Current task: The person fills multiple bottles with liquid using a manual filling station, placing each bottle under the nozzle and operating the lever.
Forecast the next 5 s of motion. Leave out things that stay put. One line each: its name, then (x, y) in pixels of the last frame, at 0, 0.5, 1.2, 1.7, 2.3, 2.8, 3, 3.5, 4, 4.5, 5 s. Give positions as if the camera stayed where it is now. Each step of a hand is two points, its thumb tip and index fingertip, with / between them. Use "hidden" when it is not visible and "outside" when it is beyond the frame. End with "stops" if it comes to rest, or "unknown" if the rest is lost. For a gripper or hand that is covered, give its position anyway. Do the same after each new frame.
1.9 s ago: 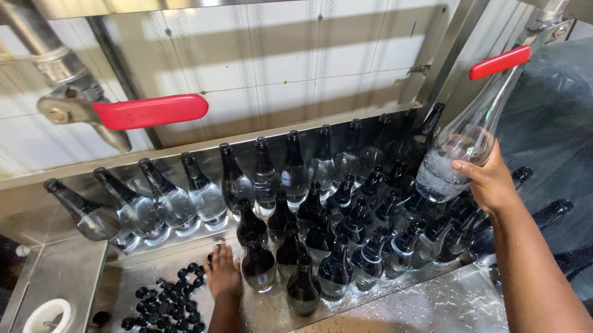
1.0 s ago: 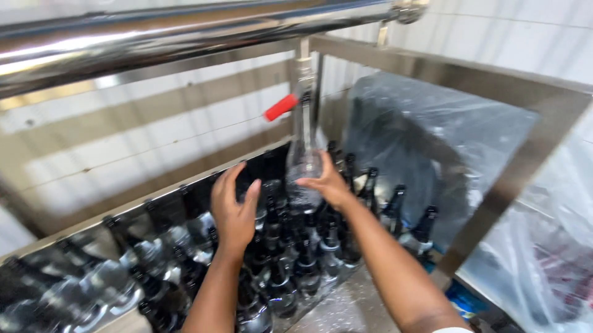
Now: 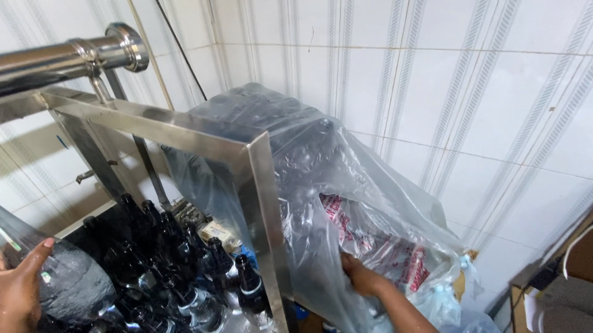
smoky clear bottle with dark neck: (60, 273) (56, 269) (58, 266) (64, 260) (65, 241) (67, 257) (38, 237) (61, 260) (51, 262) (12, 309) (39, 288)
smoky clear bottle with dark neck: hidden hidden (390, 238) (384, 272) outside outside outside (117, 234) (103, 231) (75, 242) (98, 233)
left hand: (48, 234)/(16, 240) (47, 237)/(16, 242) (56, 236)/(3, 249) (64, 234)/(21, 239) (67, 230)/(33, 231) (64, 233)/(25, 233) (55, 236)/(46, 235) (68, 235)/(53, 238) (63, 238)/(46, 246) (29, 275)/outside (57, 263)/(18, 270)
right hand: (345, 281)/(333, 252) (339, 299)/(331, 261) (373, 266)/(395, 255) (363, 280)/(394, 258) outside outside outside/(107, 287) (120, 279)/(134, 212) (124, 267)/(124, 212) (92, 284)/(93, 222) (120, 273)/(119, 216)

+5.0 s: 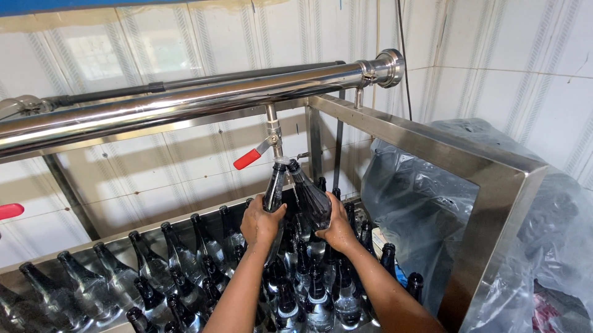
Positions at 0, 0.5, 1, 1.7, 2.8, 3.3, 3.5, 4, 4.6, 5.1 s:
smoky clear bottle with dark neck: (271, 217) (185, 276) outside outside stops
smoky clear bottle with dark neck: (311, 197) (285, 205) (295, 206) (301, 208) (281, 217) (281, 217) (283, 216) (286, 216) (293, 199) (292, 188)
smoky clear bottle with dark neck: hidden hidden hidden hidden outside outside outside outside (279, 258) (286, 242)
left hand: (286, 206)/(267, 201) (208, 257)/(191, 260) outside outside (290, 189)/(279, 198) (289, 188)/(279, 191) (292, 189)/(283, 192) (296, 190)/(286, 192) (307, 189)/(294, 188) (308, 189)/(292, 187)
right hand: (315, 232)/(326, 191) (281, 239)/(299, 194) (280, 232)/(308, 198) (287, 235)/(317, 201) outside outside outside outside (295, 280)/(295, 237) (278, 299)/(298, 243)

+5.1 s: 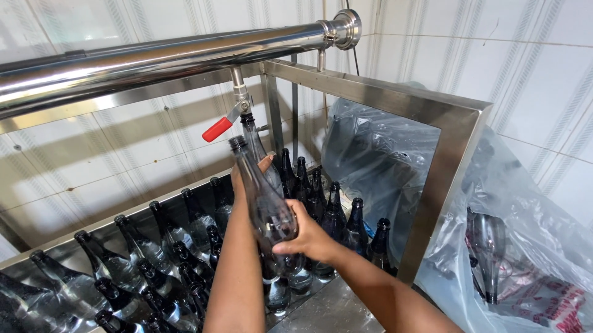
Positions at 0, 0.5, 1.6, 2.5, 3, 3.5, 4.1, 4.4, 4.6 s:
smoky clear bottle with dark neck: (260, 159) (260, 160) (254, 161) (259, 177) (258, 178) (253, 180) (235, 189) (229, 190) (204, 214)
smoky clear bottle with dark neck: (267, 208) (268, 209) (275, 202) (290, 169) (292, 170) (281, 168) (271, 170) (271, 169) (262, 170)
left hand: (278, 157)/(259, 159) (279, 152)/(254, 158) (272, 155)/(258, 159) (269, 158)/(257, 162) (266, 154)/(252, 162) (264, 160)/(246, 163) (245, 175)/(228, 176) (243, 182)/(222, 182) (218, 197)/(195, 201)
right hand: (268, 260)/(277, 208) (297, 216)/(284, 188) (266, 224)/(290, 188) (276, 211)/(307, 170) (284, 204)/(306, 163) (283, 198)/(301, 165) (273, 203)/(289, 168) (273, 201)/(289, 166) (258, 203)/(278, 168)

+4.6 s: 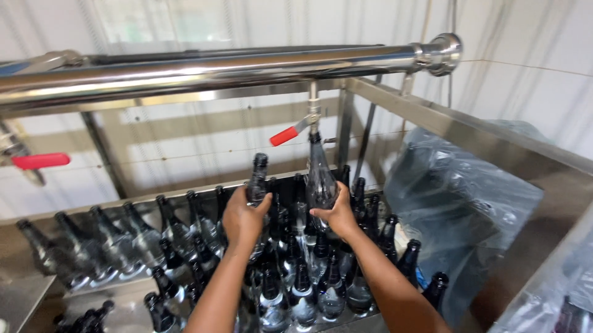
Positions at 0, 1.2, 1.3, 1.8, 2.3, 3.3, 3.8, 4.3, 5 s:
smoky clear bottle with dark neck: (256, 208) (157, 281) (155, 278) hidden hidden hidden hidden hidden hidden
smoky clear bottle with dark neck: (320, 180) (335, 194) (337, 195) (335, 191) (317, 188) (300, 199) (311, 196) (314, 193) (321, 190)
smoky clear bottle with dark neck: outside outside outside outside outside outside outside outside (277, 297)
left hand: (272, 196)/(251, 194) (171, 265)/(161, 262) (169, 265)/(159, 261) (108, 248)/(94, 238) (342, 176)/(319, 171) (309, 176)/(299, 176) (322, 174)/(310, 173) (327, 176)/(306, 166) (331, 177)/(313, 167)
right hand: (307, 211)/(336, 182) (351, 200)/(342, 191) (349, 200)/(354, 196) (350, 204)/(347, 199) (328, 212)/(340, 194) (573, 325)/outside outside outside (308, 287)/(298, 262)

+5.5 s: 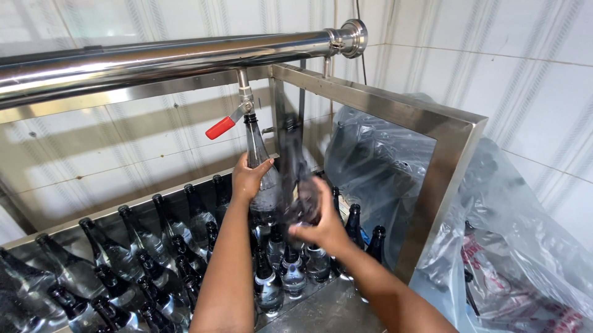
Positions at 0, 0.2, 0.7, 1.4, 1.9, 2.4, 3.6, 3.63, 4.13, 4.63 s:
smoky clear bottle with dark neck: (262, 176) (263, 176) (261, 176) (260, 177) (259, 178) (260, 177) (239, 185) (239, 185) (193, 222) outside
smoky clear bottle with dark neck: (298, 180) (299, 174) (296, 173) (296, 174) (295, 175) (294, 168) (280, 172) (280, 172) (263, 174) (268, 175)
left hand: (277, 160)/(265, 161) (277, 161)/(263, 161) (274, 159)/(259, 159) (270, 162)/(256, 161) (268, 163)/(254, 162) (271, 156)/(260, 157) (256, 179)/(239, 178) (257, 179)/(239, 178) (210, 205)/(190, 204) outside
right hand: (287, 235)/(312, 180) (297, 204)/(319, 163) (291, 203)/(308, 159) (290, 205)/(308, 161) (290, 205)/(307, 162) (288, 198)/(306, 162) (282, 202)/(294, 166) (282, 203)/(295, 166) (258, 199)/(276, 161) (253, 193)/(276, 165)

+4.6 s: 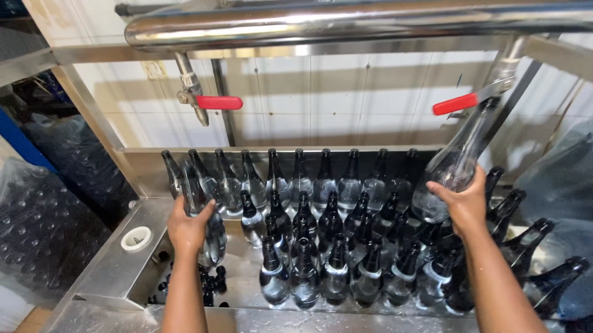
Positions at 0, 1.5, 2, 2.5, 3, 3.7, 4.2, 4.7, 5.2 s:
smoky clear bottle with dark neck: (451, 168) (465, 180) (447, 163) (405, 182) (415, 174) (432, 170) (449, 153) (442, 148) (433, 165)
smoky clear bottle with dark neck: hidden hidden hidden outside outside outside (509, 237) (525, 201) (475, 171)
right hand: (427, 182)/(466, 160) (439, 197)/(492, 178) (426, 202)/(465, 169) outside outside unknown

